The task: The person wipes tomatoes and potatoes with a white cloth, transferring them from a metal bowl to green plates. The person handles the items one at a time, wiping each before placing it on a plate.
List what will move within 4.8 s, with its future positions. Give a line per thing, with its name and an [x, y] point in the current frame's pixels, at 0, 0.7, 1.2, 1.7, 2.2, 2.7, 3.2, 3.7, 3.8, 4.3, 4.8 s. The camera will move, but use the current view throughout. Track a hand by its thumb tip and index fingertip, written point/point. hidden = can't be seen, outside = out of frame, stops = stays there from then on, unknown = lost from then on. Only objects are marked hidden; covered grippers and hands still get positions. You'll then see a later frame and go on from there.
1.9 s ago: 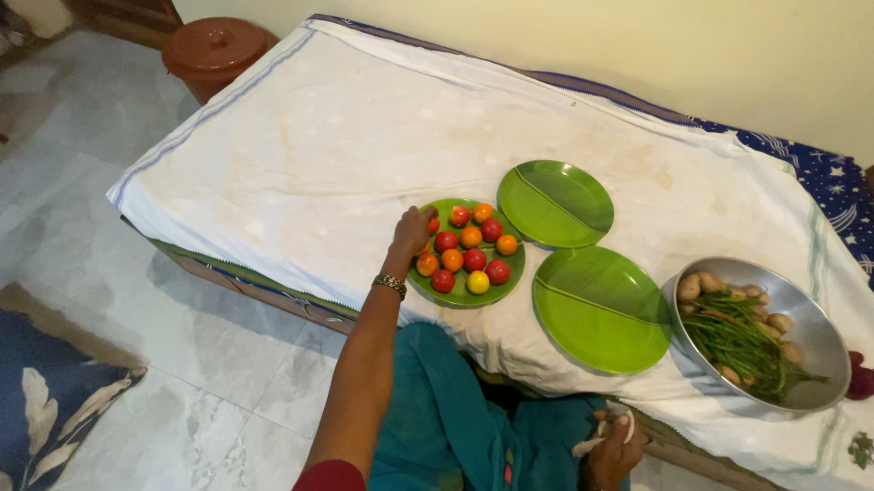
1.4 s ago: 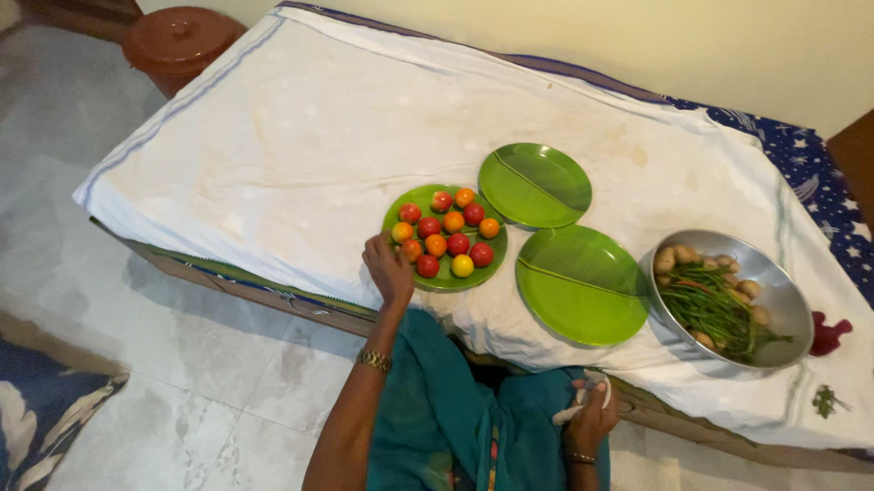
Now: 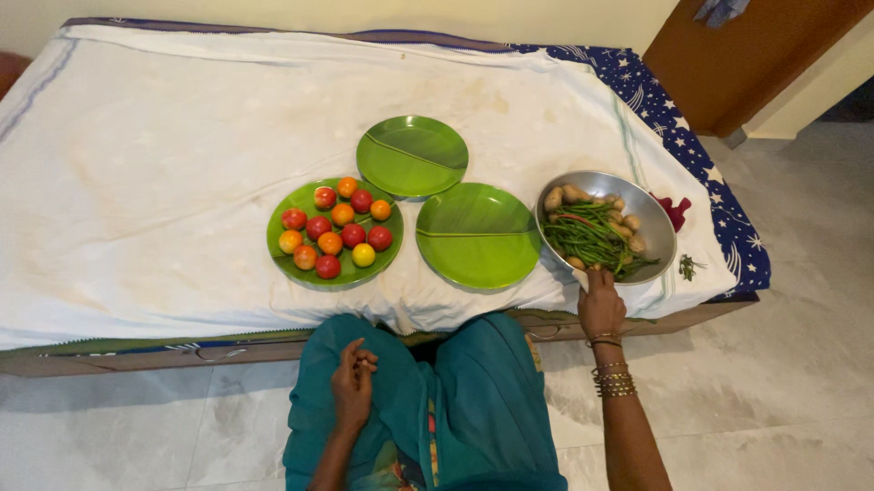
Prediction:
white wiping cloth: [580, 278] [627, 230] [574, 190] [554, 184] [621, 235] [450, 366] [454, 368] [462, 336] [441, 342] [423, 294] [443, 202]
small brown potato: [553, 199] [553, 199] [553, 199] [584, 203] [627, 207] [435, 349] [448, 361] [454, 340] hidden hidden hidden
left hand: [363, 360]/[363, 340] [367, 349]/[366, 331] [369, 348]/[366, 328] [366, 350]/[365, 330] [418, 354]/[413, 331] [422, 333]/[443, 331] [436, 347]/[454, 341] [439, 329]/[456, 313] [433, 322]/[455, 307] [418, 272]/[435, 262] [440, 197]/[450, 196]
right hand: [582, 288]/[588, 274] [625, 227]/[625, 220] [582, 195]/[580, 185] [550, 202]/[558, 179] [624, 199]/[634, 194] [441, 370]/[447, 352] [451, 327]/[444, 324] [466, 311]/[460, 300] [445, 335]/[439, 317] [430, 285]/[423, 269] [450, 173]/[441, 166]

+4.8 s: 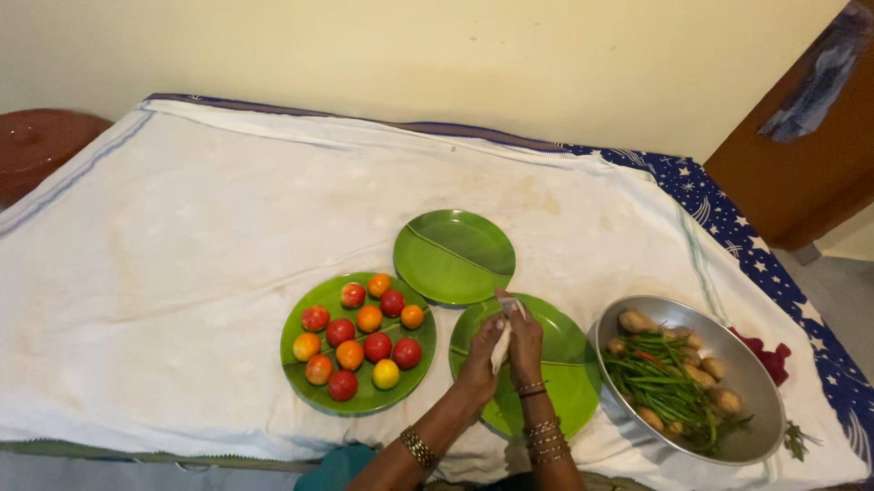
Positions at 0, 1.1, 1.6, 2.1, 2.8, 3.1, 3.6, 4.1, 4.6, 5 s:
white wiping cloth: [503, 337] [492, 332] [518, 316] [520, 313] [530, 305] [527, 312] [525, 323] [526, 310] [529, 324] [511, 323]
left hand: [498, 324]/[509, 322] [502, 319]/[503, 313] [508, 326]/[508, 304] [516, 319]/[513, 291] [511, 318]/[509, 294] [506, 326]/[519, 293] [520, 326]/[524, 296] [516, 325]/[521, 295] [523, 329]/[528, 295] [518, 315]/[519, 304]
right hand: [514, 304]/[503, 291] [511, 297]/[499, 298] [534, 302]/[514, 306] [519, 307]/[516, 302] [535, 302]/[534, 295] [516, 303]/[533, 294] [540, 305]/[534, 320] [509, 304]/[523, 297] [540, 303]/[529, 308] [519, 301]/[518, 299]

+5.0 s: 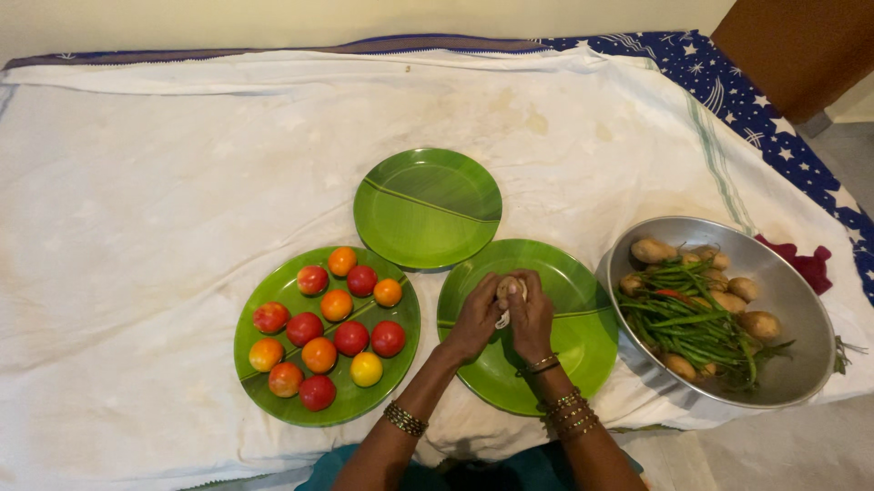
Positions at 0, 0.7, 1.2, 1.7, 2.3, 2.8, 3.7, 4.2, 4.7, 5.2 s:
white wiping cloth: [505, 308] [536, 280] [525, 294] [534, 287] [501, 287] [497, 282] [485, 280] [520, 293] [536, 297] [536, 293]
small brown potato: [511, 291] [498, 281] [511, 304] [488, 283] [457, 274] [449, 272] hidden hidden [527, 295] [524, 298]
left hand: [513, 299]/[512, 282] [489, 281]/[507, 276] [500, 293]/[523, 298] [511, 298]/[490, 265] [482, 280]/[459, 257] [474, 278]/[451, 257] [475, 284]/[460, 258] [504, 316]/[509, 270] [519, 303]/[521, 276] [518, 305]/[521, 291]
right hand: [512, 281]/[510, 275] [552, 275]/[548, 256] [544, 270]/[517, 279] [581, 272]/[533, 250] [520, 287]/[513, 267] [521, 285]/[509, 274] [535, 303]/[513, 307] [509, 286]/[511, 266] [556, 274]/[536, 272] [546, 277]/[530, 285]

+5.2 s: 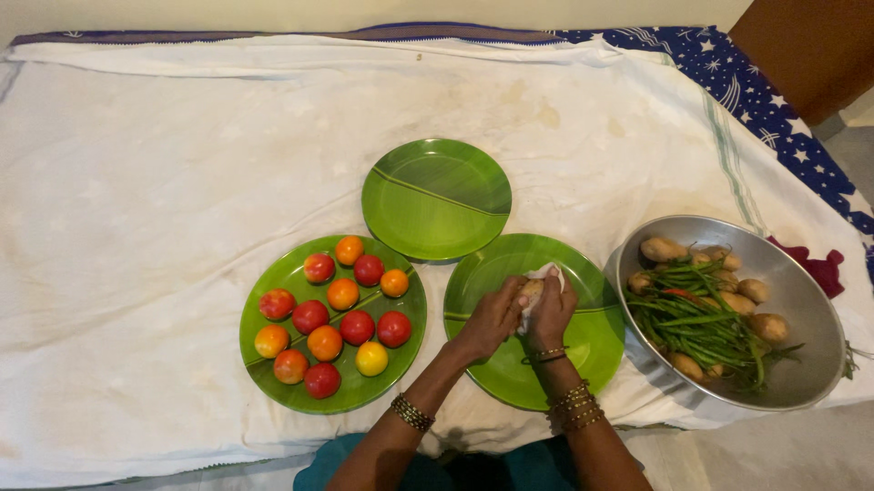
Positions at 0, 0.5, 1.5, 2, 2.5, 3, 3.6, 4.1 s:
white wiping cloth: [544, 286] [526, 291] [547, 295] [549, 278] [582, 301] [586, 311] [542, 293] [527, 300]
small brown potato: [531, 291] [511, 280] [537, 299] [535, 291] [552, 286] [453, 236] stops
left hand: [526, 297]/[529, 284] [504, 275]/[504, 273] [537, 306]/[550, 274] [541, 288]/[533, 281] [540, 270]/[552, 273] [458, 246]/[451, 219] [670, 260]/[697, 248] [669, 271]/[684, 253]
right hand: [554, 270]/[538, 278] [541, 269]/[529, 271] [567, 269]/[550, 278] [558, 273]/[542, 273] [617, 277]/[596, 282] [609, 286]/[587, 291] [540, 296]/[541, 297] [546, 294]/[538, 291]

